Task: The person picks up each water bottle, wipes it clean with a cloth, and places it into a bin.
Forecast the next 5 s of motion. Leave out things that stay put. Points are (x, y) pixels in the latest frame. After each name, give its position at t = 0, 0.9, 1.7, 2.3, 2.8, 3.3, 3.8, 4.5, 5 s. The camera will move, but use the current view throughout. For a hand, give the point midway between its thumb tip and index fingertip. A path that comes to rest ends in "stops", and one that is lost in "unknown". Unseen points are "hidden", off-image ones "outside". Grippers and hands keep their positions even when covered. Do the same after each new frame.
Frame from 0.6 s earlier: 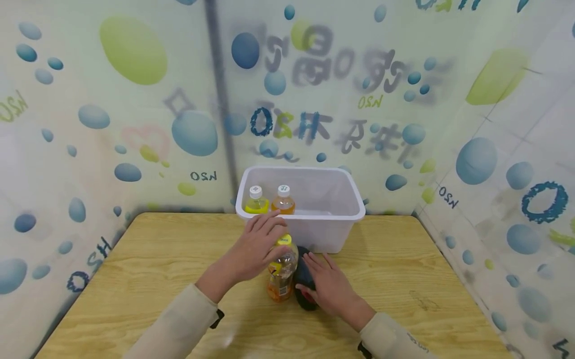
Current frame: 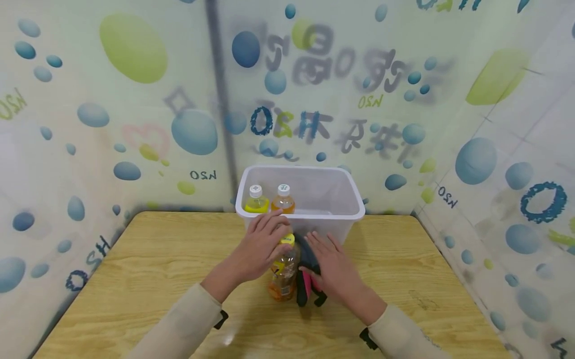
right hand: (299, 254) (298, 252) (293, 277) (296, 272) (304, 252) (295, 247) (300, 253) (295, 279) (295, 279)

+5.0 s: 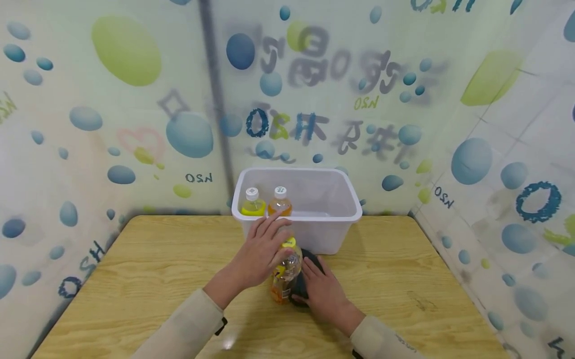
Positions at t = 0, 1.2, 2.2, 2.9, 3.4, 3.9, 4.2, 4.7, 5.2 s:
dark gray and pink cloth: (304, 278) (301, 265) (303, 279) (304, 279) (309, 282) (308, 284) (308, 285) (309, 277) (303, 270)
right hand: (293, 282) (295, 254) (298, 285) (299, 284) (304, 276) (303, 274) (301, 273) (304, 256) (297, 253)

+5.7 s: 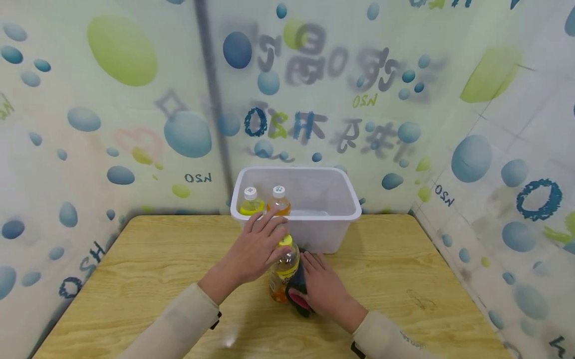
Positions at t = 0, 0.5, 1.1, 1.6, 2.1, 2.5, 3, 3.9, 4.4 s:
dark gray and pink cloth: (300, 284) (304, 280) (301, 285) (299, 266) (300, 268) (303, 281) (302, 280) (302, 284) (300, 266)
right hand: (292, 274) (292, 286) (294, 265) (291, 249) (294, 253) (295, 266) (296, 285) (296, 264) (294, 248)

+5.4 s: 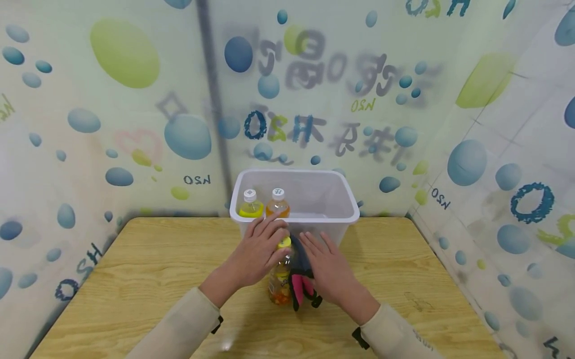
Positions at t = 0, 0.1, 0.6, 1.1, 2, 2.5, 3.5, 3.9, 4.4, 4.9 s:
dark gray and pink cloth: (302, 273) (302, 280) (301, 282) (303, 282) (303, 287) (309, 280) (310, 269) (300, 269) (301, 270) (303, 285)
right hand: (297, 261) (297, 266) (294, 288) (294, 289) (293, 272) (306, 262) (310, 249) (293, 248) (293, 253) (292, 271)

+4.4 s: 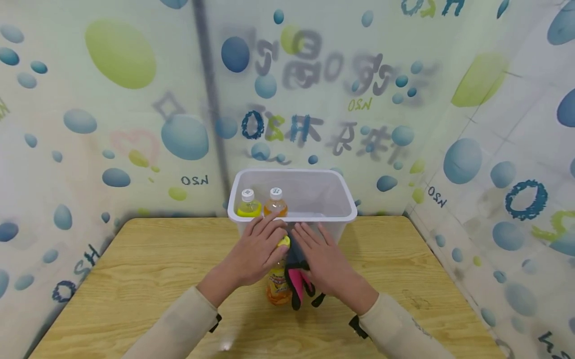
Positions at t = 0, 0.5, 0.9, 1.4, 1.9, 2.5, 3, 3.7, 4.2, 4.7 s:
dark gray and pink cloth: (299, 269) (301, 284) (302, 281) (301, 284) (301, 277) (296, 263) (299, 265) (300, 282) stops
right hand: (291, 252) (290, 270) (291, 289) (291, 279) (297, 261) (291, 250) (294, 254) (294, 286) (292, 285) (295, 266)

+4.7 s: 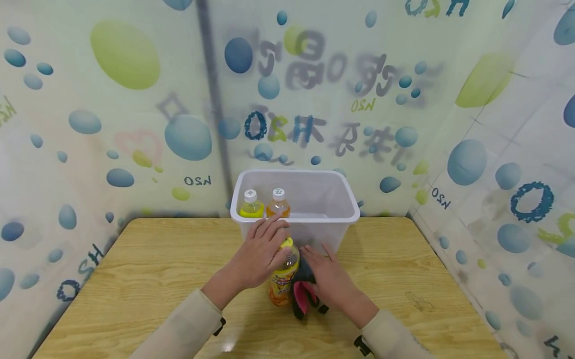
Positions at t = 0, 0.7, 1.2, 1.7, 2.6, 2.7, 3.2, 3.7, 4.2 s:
dark gray and pink cloth: (305, 284) (301, 264) (300, 265) (303, 268) (304, 283) (302, 284) (304, 280) (304, 280) (305, 285)
right hand: (298, 267) (295, 247) (293, 252) (297, 254) (293, 273) (292, 278) (294, 290) (292, 286) (296, 269)

